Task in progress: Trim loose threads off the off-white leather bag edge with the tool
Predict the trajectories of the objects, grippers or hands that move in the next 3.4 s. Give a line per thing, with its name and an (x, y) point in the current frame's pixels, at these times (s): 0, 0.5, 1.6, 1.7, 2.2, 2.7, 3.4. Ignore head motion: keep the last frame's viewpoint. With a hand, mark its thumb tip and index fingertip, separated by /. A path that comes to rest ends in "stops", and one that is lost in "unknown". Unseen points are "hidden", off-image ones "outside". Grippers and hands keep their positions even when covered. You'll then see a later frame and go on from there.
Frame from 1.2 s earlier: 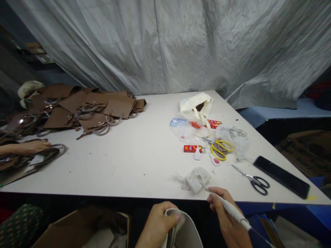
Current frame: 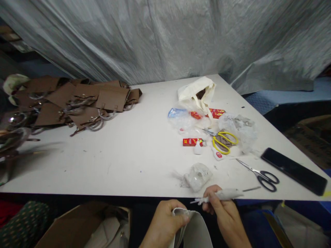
off-white leather bag: (191, 231) (191, 237) (185, 231) (185, 230) (185, 231) (187, 233) (187, 245)
white pen-shaped thread trimming tool: (223, 196) (216, 203) (222, 195) (220, 194) (221, 197) (215, 200) outside
left hand: (188, 218)/(187, 218) (192, 226)/(191, 228) (183, 210)/(180, 211) (183, 210)/(180, 210) (185, 211)/(182, 210) (185, 214)/(183, 213) (183, 218)/(180, 218)
right hand: (210, 191)/(206, 202) (201, 201)/(202, 217) (207, 187)/(204, 190) (206, 186)/(203, 190) (207, 193)/(204, 204) (200, 197)/(198, 211) outside

